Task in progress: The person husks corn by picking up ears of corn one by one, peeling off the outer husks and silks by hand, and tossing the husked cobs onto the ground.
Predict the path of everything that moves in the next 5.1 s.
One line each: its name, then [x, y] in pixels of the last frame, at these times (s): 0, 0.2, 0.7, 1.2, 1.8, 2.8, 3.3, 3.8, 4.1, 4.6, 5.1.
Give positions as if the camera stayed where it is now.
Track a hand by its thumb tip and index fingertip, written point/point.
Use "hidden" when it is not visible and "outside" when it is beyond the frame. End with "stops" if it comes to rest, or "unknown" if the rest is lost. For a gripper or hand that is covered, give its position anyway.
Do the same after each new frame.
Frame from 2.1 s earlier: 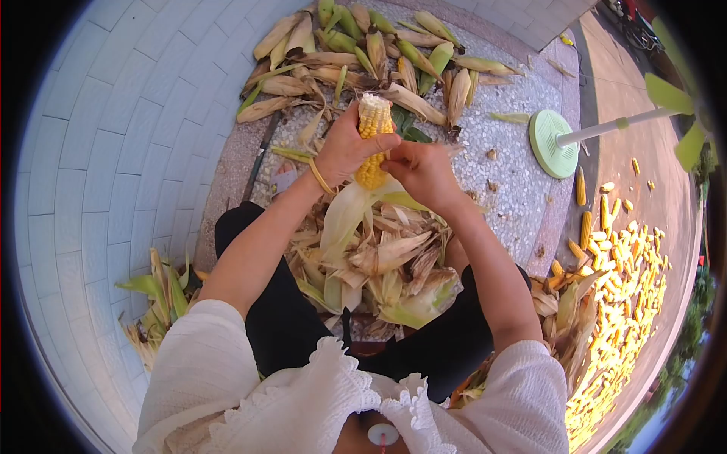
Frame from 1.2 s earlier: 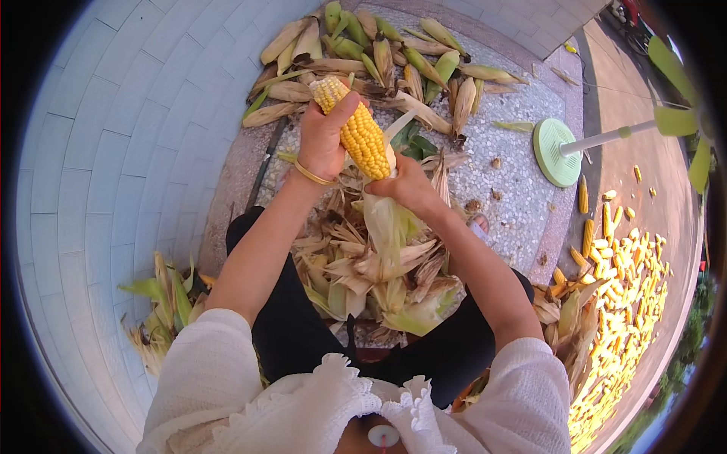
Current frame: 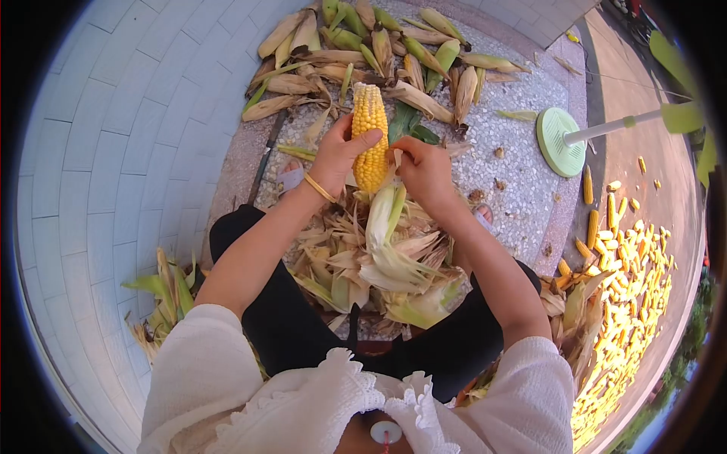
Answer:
short ear of corn: [369, 136] [352, 129] [358, 122] [351, 124] [574, 228] hidden hidden hidden hidden hidden hidden
ear of corn with tan husk: [465, 93] [465, 93] [465, 93] [465, 93] [465, 93] [466, 91] [427, 191] [402, 186] [408, 190] [398, 166] [385, 181]
left hand: [382, 133]/[375, 116] [342, 106]/[355, 106] [351, 100]/[371, 109] [346, 105]/[355, 105] [412, 187]/[412, 168] [352, 207]/[360, 179] [411, 205]/[420, 149] [420, 170]/[423, 149] [423, 150]/[427, 146] [392, 96]/[404, 101] [381, 104]/[392, 111]
right hand: [385, 159]/[394, 160] [387, 153]/[384, 162] [368, 183]/[380, 147] [389, 208]/[413, 158] [581, 227]/[573, 224] [470, 114]/[471, 119] [479, 170]/[470, 178] [436, 138]/[433, 139] [441, 136]/[436, 142] [440, 125]/[442, 127] [399, 123]/[392, 129]

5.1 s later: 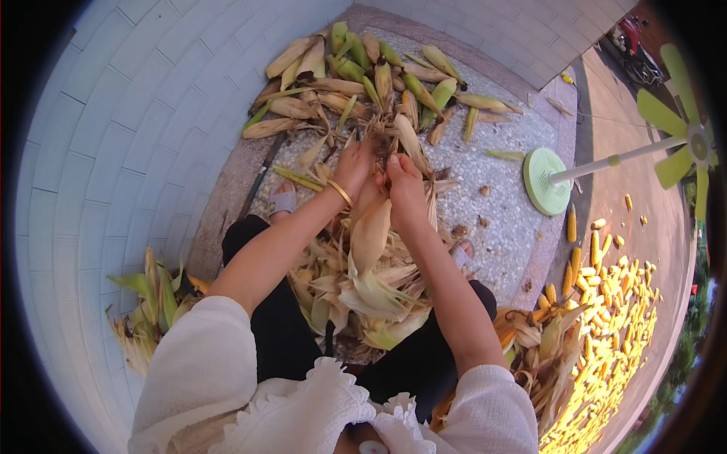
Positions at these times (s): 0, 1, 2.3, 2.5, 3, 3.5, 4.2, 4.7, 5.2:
ear of corn with tan husk: [371, 210] [279, 147] [328, 143] [326, 159] [322, 185] [313, 210] [293, 186] [377, 201] [331, 165]
left hand: [375, 139]/[385, 146] [242, 79]/[268, 91] [347, 130]/[348, 136] [350, 146]/[354, 152] [355, 169]/[361, 178] [349, 203]/[366, 211] [325, 190]/[327, 180] [364, 233]/[362, 196] [350, 160]/[358, 155]
right hand: [389, 158]/[382, 162] [421, 241]/[425, 215] [351, 206]/[364, 198] [349, 225]/[360, 216] [349, 253]/[360, 243] [387, 252]/[390, 239] [451, 216]/[472, 206] [403, 161]/[406, 170] [408, 170]/[409, 184]

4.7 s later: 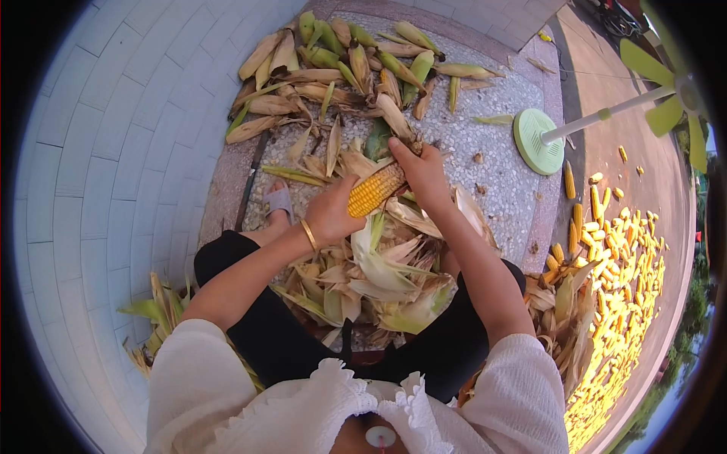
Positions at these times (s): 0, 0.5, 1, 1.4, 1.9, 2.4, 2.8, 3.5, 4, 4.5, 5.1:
ear of corn with tan husk: [373, 190] [331, 160] [290, 138] [329, 140] [303, 136] [362, 198] [371, 203] [369, 242] [355, 189] [404, 201] [582, 224]
left hand: [364, 220]/[355, 183] [337, 149]/[344, 142] [297, 124]/[296, 118] [332, 128]/[341, 123] [291, 106]/[314, 116] [359, 217]/[360, 187] [371, 222]/[363, 195] [395, 243]/[400, 220] [356, 162]/[382, 172] [401, 226]/[398, 185] [388, 221]/[392, 195]
right hand: [392, 142]/[396, 150] [399, 149]/[401, 163] [412, 197]/[428, 164] [348, 209]/[347, 204] [348, 253]/[346, 232] [401, 202]/[394, 162] [397, 202]/[398, 192] [408, 199]/[408, 191] [394, 206]/[380, 174] [411, 196]/[406, 183] [534, 198]/[533, 201]

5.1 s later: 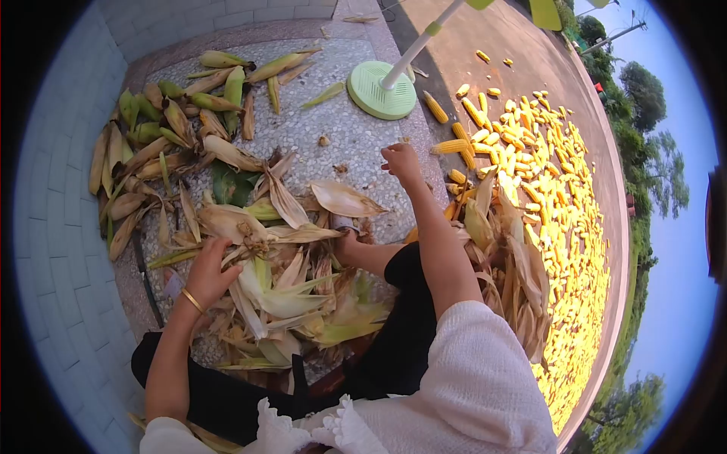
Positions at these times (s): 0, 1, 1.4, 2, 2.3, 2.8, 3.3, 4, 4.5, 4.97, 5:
long ear of corn with pale husk: [232, 154] [232, 154] [227, 152] [213, 198] [202, 284] [214, 269] [214, 262] [200, 254] [132, 271] [181, 256] [185, 253]
left hand: [237, 270]/[229, 244] [201, 298]/[193, 271] [190, 267]/[184, 244] [176, 253]/[165, 229] [203, 279]/[202, 246] [219, 286]/[207, 239] [204, 246]/[206, 226] [143, 210]/[159, 204] [82, 260]/[95, 253] [135, 225]/[146, 219] [137, 227]/[150, 216]
right hand: [383, 152]/[385, 155] [253, 206]/[259, 205] [245, 157]/[246, 152] [235, 194]/[225, 176] [217, 250]/[180, 248] [199, 200]/[208, 203] [201, 202]/[204, 209] [174, 213]/[166, 210] [266, 226]/[261, 234] [211, 291]/[202, 249] [206, 295]/[198, 253]

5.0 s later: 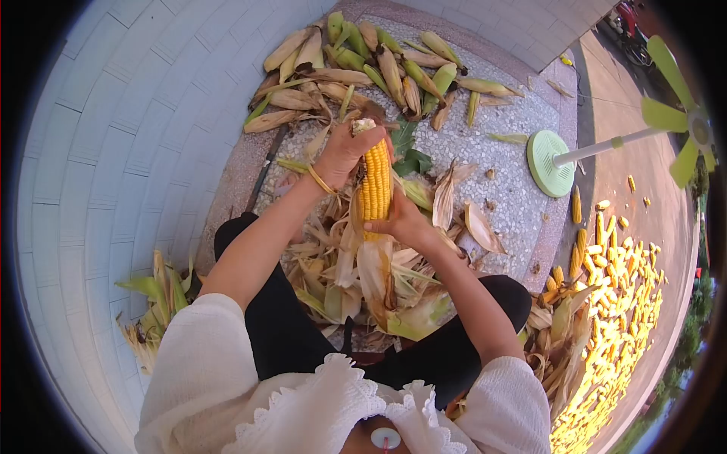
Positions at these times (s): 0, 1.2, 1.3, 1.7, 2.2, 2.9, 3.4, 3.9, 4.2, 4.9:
long ear of corn with pale husk: [375, 179] [401, 166] [402, 181] [334, 128] [363, 142] [375, 136] [383, 125] [388, 156] stops
left hand: [384, 130]/[387, 131] [398, 151]/[402, 145] [407, 161]/[407, 157] [304, 88]/[320, 91] [353, 107]/[360, 105] [366, 123]/[375, 126] [398, 155]/[394, 128] [402, 181]/[399, 156] [391, 159]/[394, 161] [395, 173]/[388, 149]
right hand: [366, 224]/[379, 188] [467, 152]/[453, 162] [456, 155]/[443, 167] [443, 201]/[439, 219] [432, 198]/[451, 169] [383, 199]/[393, 183] [362, 212]/[364, 193] [359, 239]/[359, 224] [370, 233]/[370, 220] [405, 181]/[416, 158]

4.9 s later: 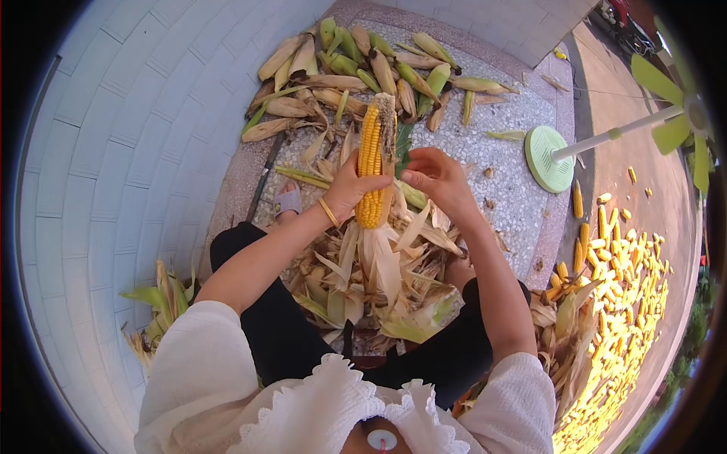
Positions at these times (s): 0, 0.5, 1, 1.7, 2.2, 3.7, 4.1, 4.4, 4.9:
long ear of corn with pale husk: [376, 161] [384, 157] [371, 135] [343, 193] [356, 203] [512, 214] [595, 233] [586, 247] hidden
left hand: [388, 176]/[381, 153] [389, 165]/[383, 145] [379, 156]/[372, 125] [353, 215]/[370, 184] [346, 203]/[362, 176] [407, 214]/[409, 181] [394, 215]/[401, 189] [388, 214]/[396, 188] [350, 215]/[357, 186]
right hand: [397, 184]/[409, 160] [440, 164]/[440, 170] [388, 203]/[407, 156] [387, 230]/[395, 216] [367, 257]/[377, 252] [506, 214]/[519, 208] [576, 238]/[580, 240] [504, 220]/[508, 213] [419, 150]/[422, 150]

